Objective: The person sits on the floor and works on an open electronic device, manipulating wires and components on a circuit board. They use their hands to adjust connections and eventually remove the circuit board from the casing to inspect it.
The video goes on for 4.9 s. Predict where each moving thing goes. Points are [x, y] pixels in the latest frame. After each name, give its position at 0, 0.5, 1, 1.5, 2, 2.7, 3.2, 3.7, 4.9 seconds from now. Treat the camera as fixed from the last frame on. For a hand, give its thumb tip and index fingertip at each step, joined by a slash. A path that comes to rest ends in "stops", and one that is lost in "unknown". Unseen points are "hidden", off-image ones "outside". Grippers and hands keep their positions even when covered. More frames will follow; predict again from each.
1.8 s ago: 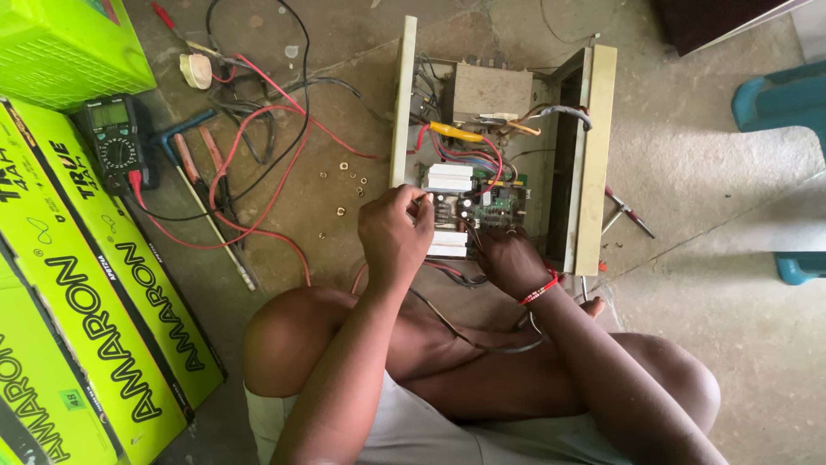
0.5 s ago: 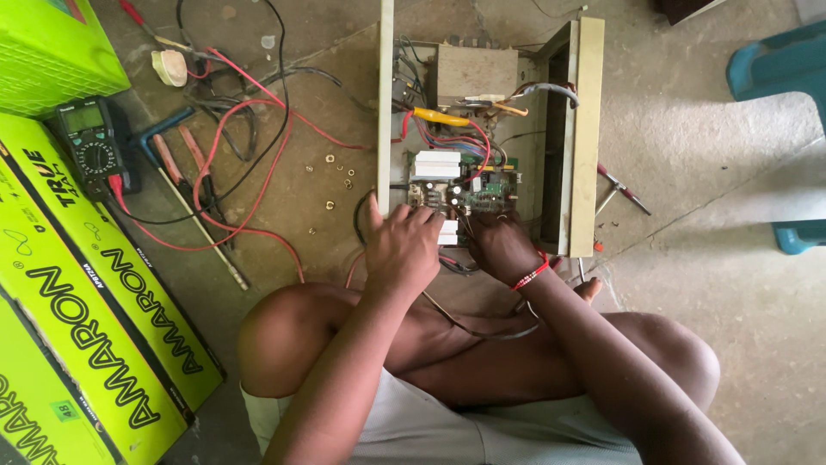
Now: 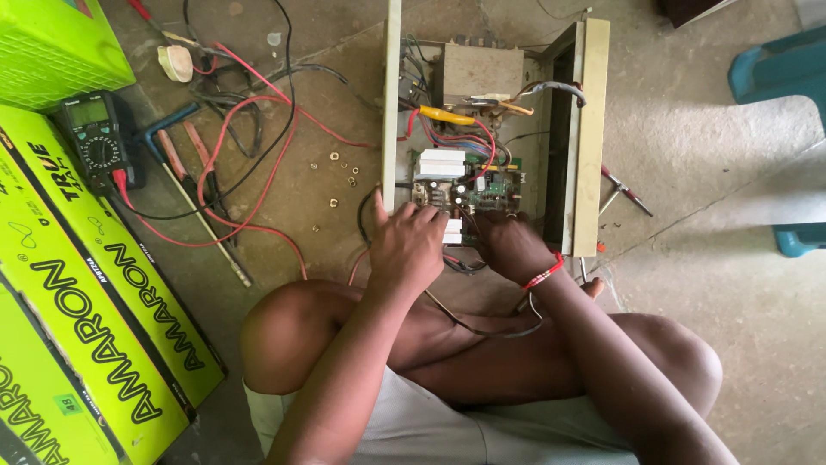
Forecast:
thin orange and brown wire bundle: [470, 223] [501, 259] stops
left hand: [431, 230]/[439, 222] [440, 244]/[449, 218] [451, 243]/[456, 214] [449, 241]/[456, 209] [446, 242]/[449, 218] [430, 231]/[444, 217] [427, 236]/[437, 223] stops
right hand: [481, 245]/[479, 224] [547, 228]/[551, 205] [560, 221]/[561, 192] [565, 200]/[565, 180] [548, 171]/[545, 165] [516, 167]/[514, 164] [505, 168]/[510, 167] [513, 173]/[510, 167] [511, 180]/[505, 172]

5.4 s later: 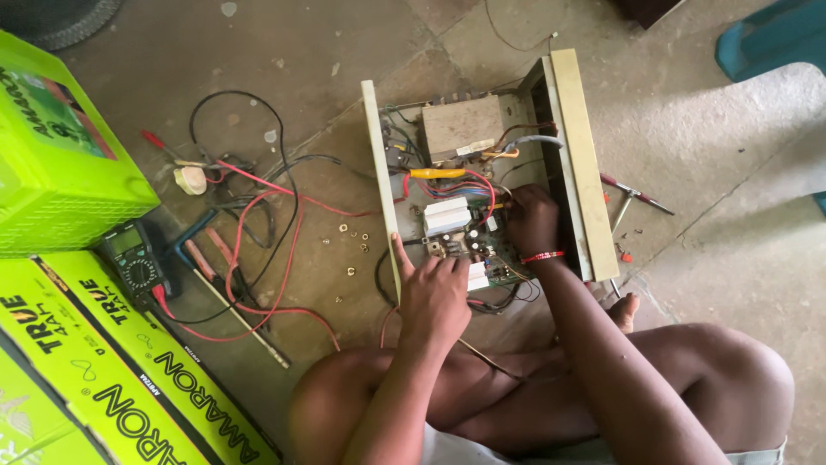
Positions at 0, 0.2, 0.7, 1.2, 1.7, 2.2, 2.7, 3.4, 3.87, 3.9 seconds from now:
left hand: [450, 280]/[460, 273] [454, 278]/[469, 261] [470, 274]/[471, 255] [462, 226]/[451, 199] [443, 208]/[442, 201] [443, 209]/[443, 206] [440, 211]/[440, 209] [443, 214]/[448, 199] stops
right hand: [513, 203]/[510, 197] [514, 202]/[512, 198] [512, 201]/[510, 195] [513, 202]/[507, 198] [509, 206]/[504, 200] [514, 210]/[504, 200] [515, 209]/[506, 199] [528, 213]/[519, 189] [522, 339]/[504, 313] [520, 344]/[502, 318]

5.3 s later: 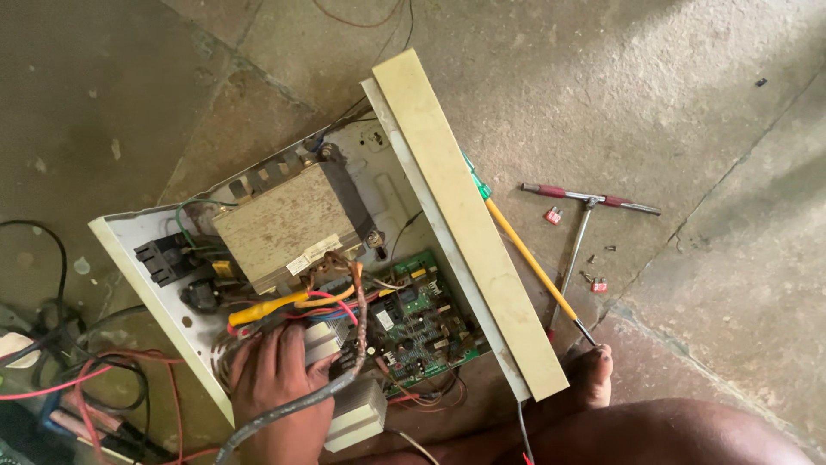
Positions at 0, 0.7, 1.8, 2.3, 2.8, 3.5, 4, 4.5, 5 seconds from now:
green circuit board with white heat sinks: [392, 338] [359, 348] [380, 330] [386, 322] [381, 324] [383, 322] [379, 326] [381, 329] [378, 334]
white wire with plug connector: [385, 284] hidden [402, 243] [421, 232] [408, 241] [409, 234] [396, 243] [398, 237] [387, 251]
left hand: [326, 354]/[299, 323] [315, 333]/[297, 317] [310, 323]/[300, 303] [306, 326]/[301, 311] [309, 320]/[302, 305] [313, 315]/[306, 301] [319, 312]/[309, 297] [311, 322]/[308, 308] [325, 323]/[309, 305]
right hand: outside/[462, 458] [432, 401]/[420, 376] [415, 256]/[416, 254] [432, 241]/[423, 240] [421, 247]/[411, 247] [420, 243]/[415, 241] [412, 249]/[406, 247] [416, 245]/[410, 242] [405, 272]/[401, 257]

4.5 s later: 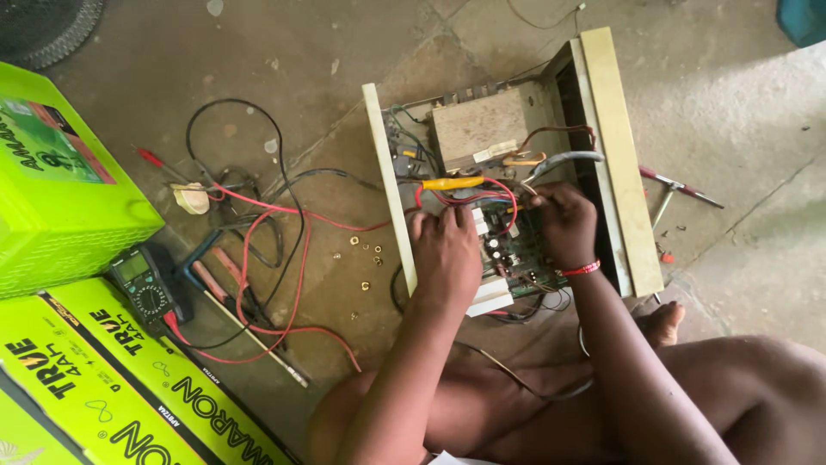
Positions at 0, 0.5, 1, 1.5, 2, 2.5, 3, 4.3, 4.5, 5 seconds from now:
right hand: [541, 196]/[537, 193] [537, 209]/[537, 196] [538, 196]/[539, 191] [549, 195]/[551, 182] [555, 199]/[557, 179] [536, 220]/[552, 187] [515, 206]/[519, 197] [523, 205]/[516, 192] stops

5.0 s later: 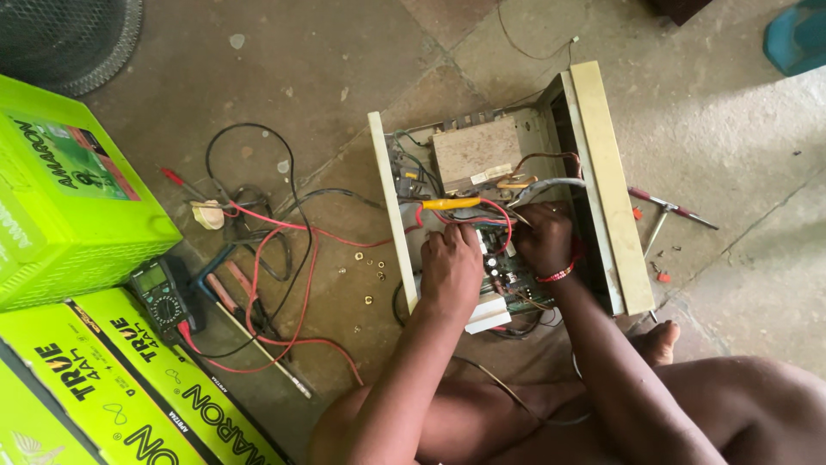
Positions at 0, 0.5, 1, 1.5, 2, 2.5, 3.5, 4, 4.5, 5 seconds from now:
thin orange and brown wire bundle: hidden hidden hidden hidden hidden hidden hidden [542, 320] [544, 309] [551, 302]
left hand: [464, 249]/[460, 232] [464, 247]/[461, 231] [464, 248]/[461, 229] [462, 251]/[461, 232] [458, 257]/[462, 236] [461, 250]/[464, 241] [458, 255]/[466, 247] [472, 260]/[464, 242] [509, 347]/[501, 309] [479, 319]/[487, 292]
right hand: [523, 225]/[515, 213] [523, 224]/[516, 214] [528, 218]/[519, 206] [523, 219]/[517, 206] [531, 264]/[541, 220] [522, 338]/[513, 302] [517, 347]/[504, 307] [562, 326]/[559, 314] [559, 313]/[557, 294] [556, 306]/[552, 300]

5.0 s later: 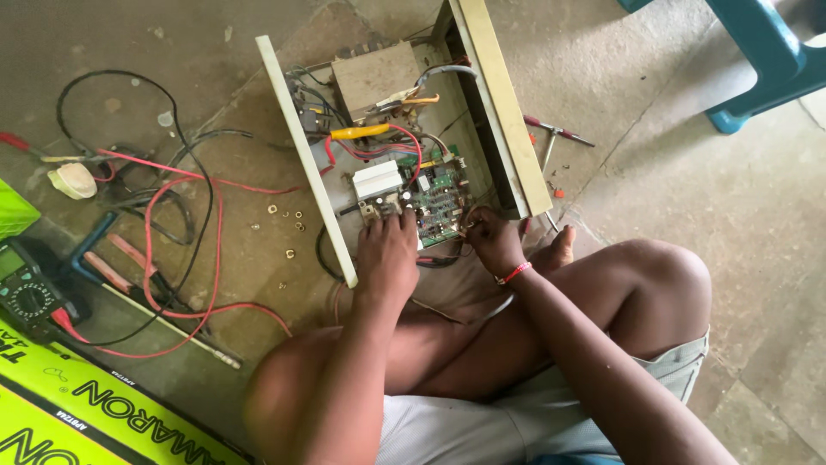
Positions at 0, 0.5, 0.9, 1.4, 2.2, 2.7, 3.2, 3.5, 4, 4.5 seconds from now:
left hand: [402, 243]/[406, 214] [413, 242]/[403, 221] [416, 239]/[405, 214] [420, 237]/[408, 208] [421, 237]/[409, 206] [419, 239]/[408, 207] [398, 238]/[402, 224] [400, 231]/[405, 220] [474, 258]/[471, 253] [451, 251]/[453, 242]
right hand: [472, 228]/[468, 223] [470, 228]/[471, 215] [475, 231]/[476, 214] [486, 233]/[486, 215] [475, 225]/[472, 220] [473, 226]/[472, 224] [465, 229]/[464, 223] [464, 230]/[465, 221] stops

